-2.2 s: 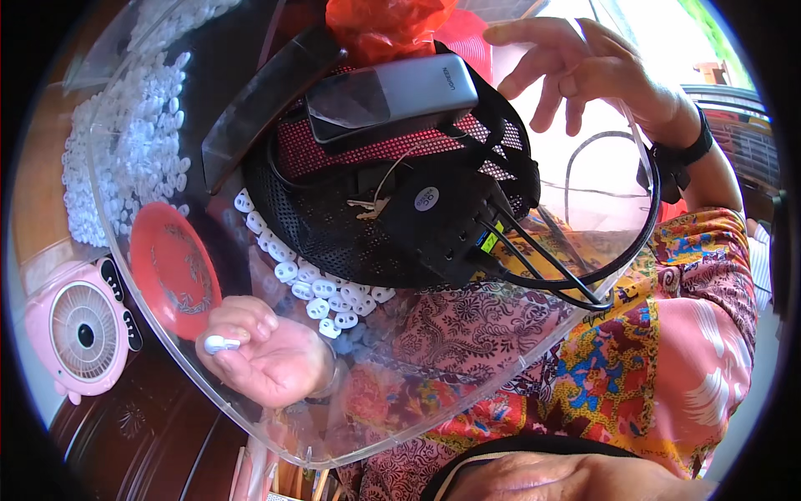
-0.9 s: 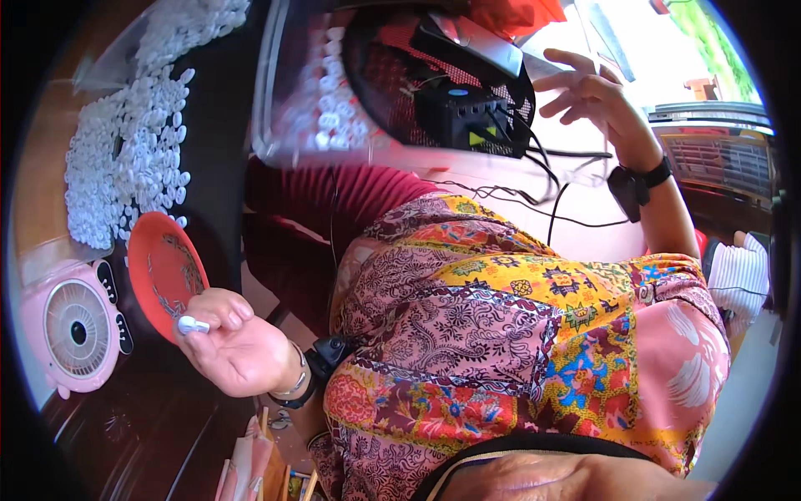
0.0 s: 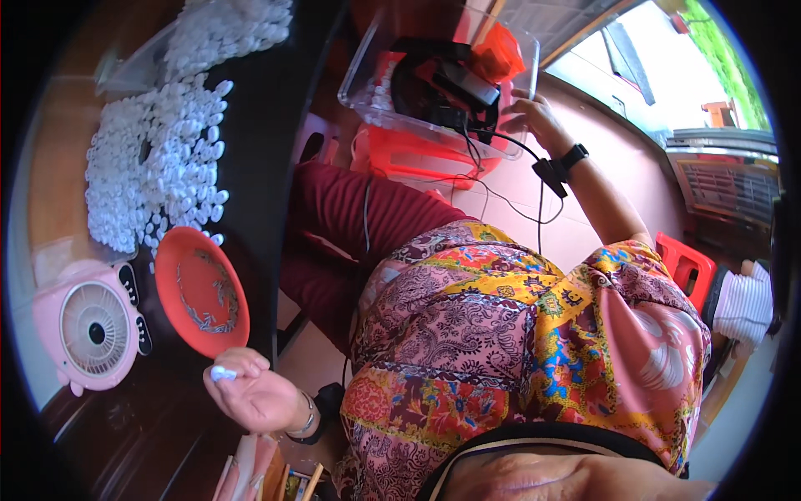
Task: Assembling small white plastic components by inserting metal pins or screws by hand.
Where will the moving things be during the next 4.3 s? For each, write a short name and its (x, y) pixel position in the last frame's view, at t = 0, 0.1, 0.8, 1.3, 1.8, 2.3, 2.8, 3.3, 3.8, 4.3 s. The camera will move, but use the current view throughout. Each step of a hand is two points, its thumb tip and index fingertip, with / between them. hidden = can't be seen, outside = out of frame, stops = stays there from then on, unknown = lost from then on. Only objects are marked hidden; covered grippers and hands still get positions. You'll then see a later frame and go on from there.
clear plastic bin with electronics and red bag: (441, 78) (459, 82) (450, 78) stops
white plastic cord lock: (223, 373) (237, 351) (180, 328) (171, 316) (153, 316) (158, 328) (163, 336) (159, 344) (163, 351) (166, 349)
left hand: (221, 370)/(243, 368) (231, 358)/(254, 354) (176, 338)/(198, 339) (168, 317)/(185, 311) (164, 323)/(178, 314) (155, 331)/(175, 322) (156, 344)/(168, 320) (155, 355)/(167, 334) (157, 362)/(168, 333) (159, 354)/(174, 346)
right hand: (517, 106)/(515, 93) (526, 112)/(525, 98) (210, 201)/(195, 200) (164, 321)/(167, 317) (145, 314)/(145, 315) (153, 324)/(150, 325) (177, 346)/(150, 342) (173, 355)/(151, 351) (178, 361)/(162, 353) (185, 362)/(156, 345)

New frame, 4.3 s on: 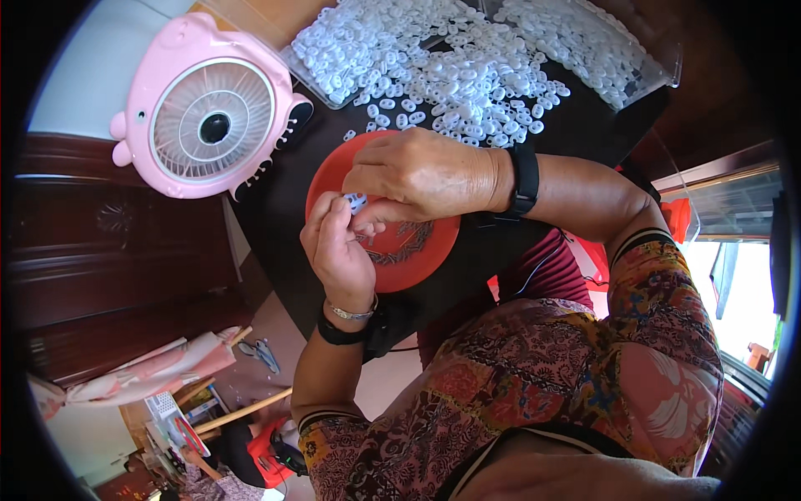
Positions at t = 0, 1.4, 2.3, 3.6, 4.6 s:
white plastic cord lock: (355, 202) (356, 135) hidden hidden hidden
left hand: (336, 200)/(357, 205) (339, 201)/(360, 203) (425, 212)/(425, 222) (377, 182)/(391, 188) (360, 179)/(379, 189)
right hand: (371, 226)/(356, 191) (376, 156)/(366, 120) (505, 103)/(503, 94) (456, 84)/(455, 82) (379, 174)/(375, 166)

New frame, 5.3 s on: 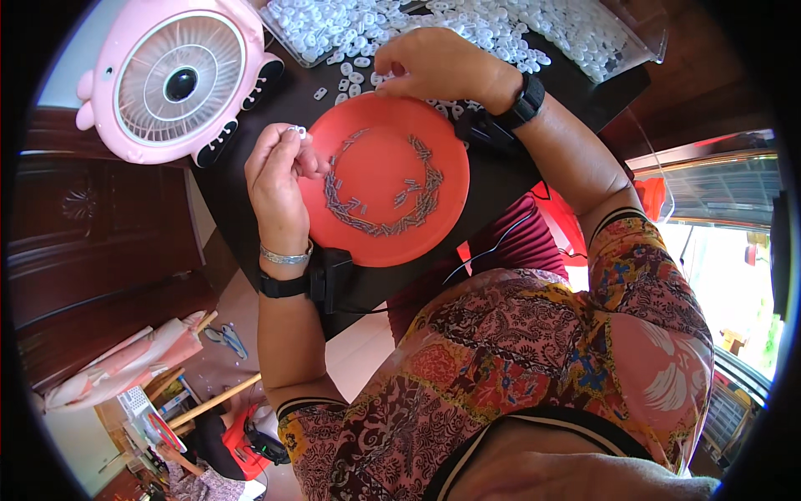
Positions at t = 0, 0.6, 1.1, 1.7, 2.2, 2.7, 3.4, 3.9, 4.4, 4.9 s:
red plate of metal pins: (383, 178) (377, 133) (372, 108) stops
small white two-hole plastic insert: (299, 132) (309, 132) (307, 132) (312, 131) (312, 131) (311, 131) (332, 136) (347, 139) stops
small metal pin: hidden hidden hidden hidden hidden hidden (352, 110) (346, 131) (349, 132) (351, 137)
right hand: (381, 87)/(385, 68) (400, 66)/(399, 54) (390, 58)/(387, 53) (378, 143)/(363, 140) (393, 125)/(389, 116) (380, 113)/(378, 101) (362, 111)/(351, 109) (349, 124)/(351, 132) (352, 128)/(360, 131) (350, 135)/(361, 132)

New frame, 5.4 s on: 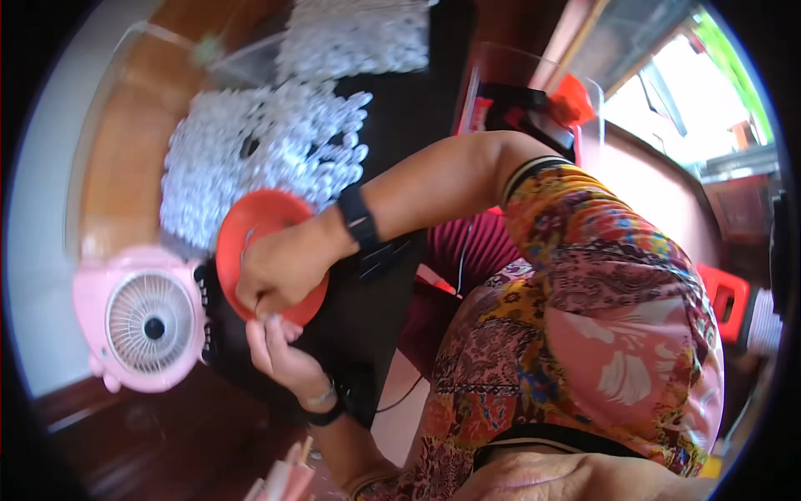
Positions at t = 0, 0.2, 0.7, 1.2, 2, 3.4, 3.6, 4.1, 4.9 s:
small white two-hole plastic insert: (276, 315) (275, 319) (284, 314) (280, 296) (301, 309) (346, 330) (348, 339) (352, 336) (354, 328)
small metal pin: hidden hidden hidden (277, 290) (298, 302) (342, 326) (343, 336) (349, 330) hidden
white oval plastic shell: hidden hidden hidden hidden (331, 141) (341, 320) (339, 322) (343, 323) (350, 327)
left hand: (270, 317)/(282, 331) (269, 319)/(281, 328) (276, 313)/(289, 319) (275, 301)/(286, 302) (299, 311)/(311, 313) (341, 337)/(354, 325) (343, 347)/(354, 334) (350, 340)/(363, 342) (354, 332)/(364, 334)
right hand: (265, 316)/(266, 308) (262, 317)/(265, 307) (274, 317)/(279, 302) (248, 198)/(249, 189) (337, 144)/(330, 138) (353, 322)/(335, 323) (342, 319)/(326, 322) (349, 321)/(336, 321) (359, 325)/(346, 323)

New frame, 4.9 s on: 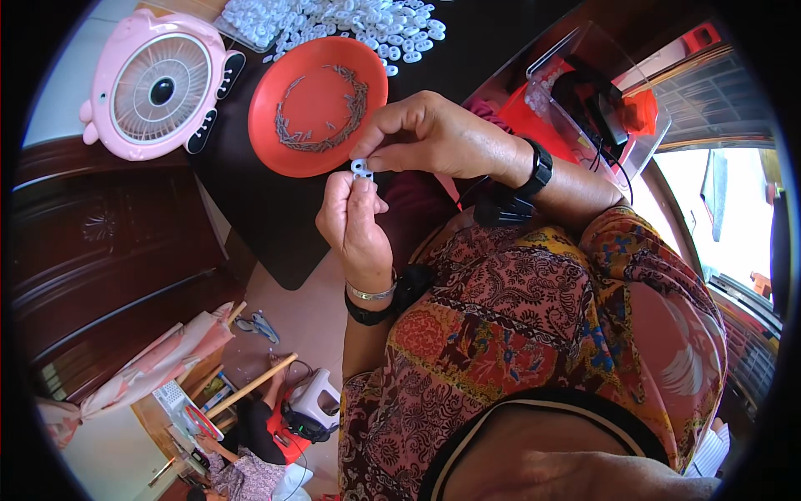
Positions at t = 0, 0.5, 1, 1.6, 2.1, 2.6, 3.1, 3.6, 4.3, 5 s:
white oval plastic shell: (360, 165) (365, 161) (371, 174) (365, 186) hidden hidden hidden hidden hidden hidden
small white two-hole plastic insert: hidden hidden hidden hidden hidden hidden hidden (371, 138) (369, 171) (341, 181)
left hand: (360, 178)/(370, 191) (359, 172)/(374, 188) (350, 175)/(368, 163) (344, 186)/(368, 192) (330, 194)/(358, 195) (329, 198)/(353, 200) (334, 196)/(357, 193) (372, 157)/(385, 154) (365, 172)/(375, 174) (340, 184)/(347, 185)
right hand: (373, 167)/(358, 160) (381, 179)/(359, 161) (380, 194)/(356, 165) (377, 194)/(361, 173) unknown

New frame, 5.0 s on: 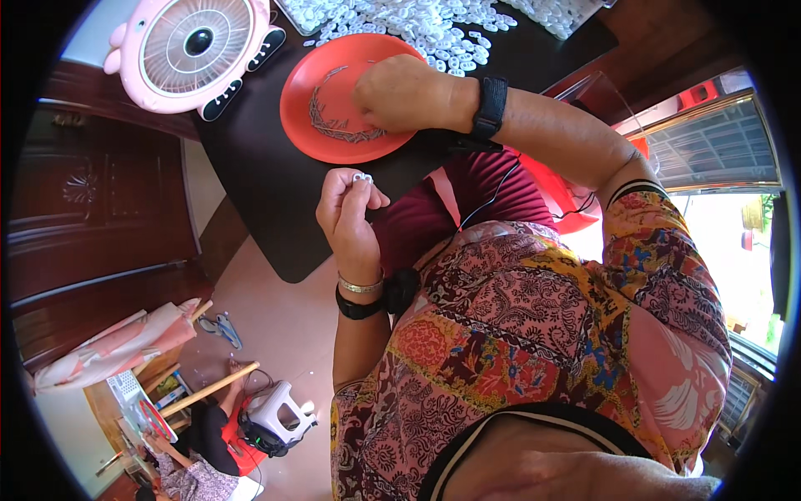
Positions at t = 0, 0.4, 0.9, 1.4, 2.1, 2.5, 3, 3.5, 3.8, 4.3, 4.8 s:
small white two-hole plastic insert: (363, 178) (368, 171) (378, 173) (389, 176) (402, 182) (386, 179) (387, 182) (395, 178) (405, 172) (396, 171) (383, 171)
small metal pin: hidden hidden (388, 141) (391, 168) (388, 169) (386, 170) (389, 174) (397, 169) (405, 164) (398, 164) (384, 163)
white oval plastic shell: hidden hidden hidden hidden hidden hidden (438, 71) (435, 102) (432, 129) (407, 150) (398, 145)
left hand: (362, 181)/(368, 183) (367, 174)/(373, 176) (375, 174)/(383, 181) (387, 177)/(393, 186) (400, 179)/(404, 189) (379, 180)/(388, 188) (381, 183)/(390, 191) (393, 178)/(398, 187) (400, 172)/(406, 180) (391, 172)/(400, 178) (378, 172)/(389, 179)
right hand: (374, 111)/(378, 104) (379, 104)/(377, 97) (397, 137)/(386, 139) (397, 159)/(396, 168) (412, 180)/(419, 170) (454, 68)/(453, 64) (445, 70)/(441, 63) (449, 94)/(446, 83) (438, 122)/(422, 117) (413, 148)/(394, 140) (407, 149)/(390, 137)

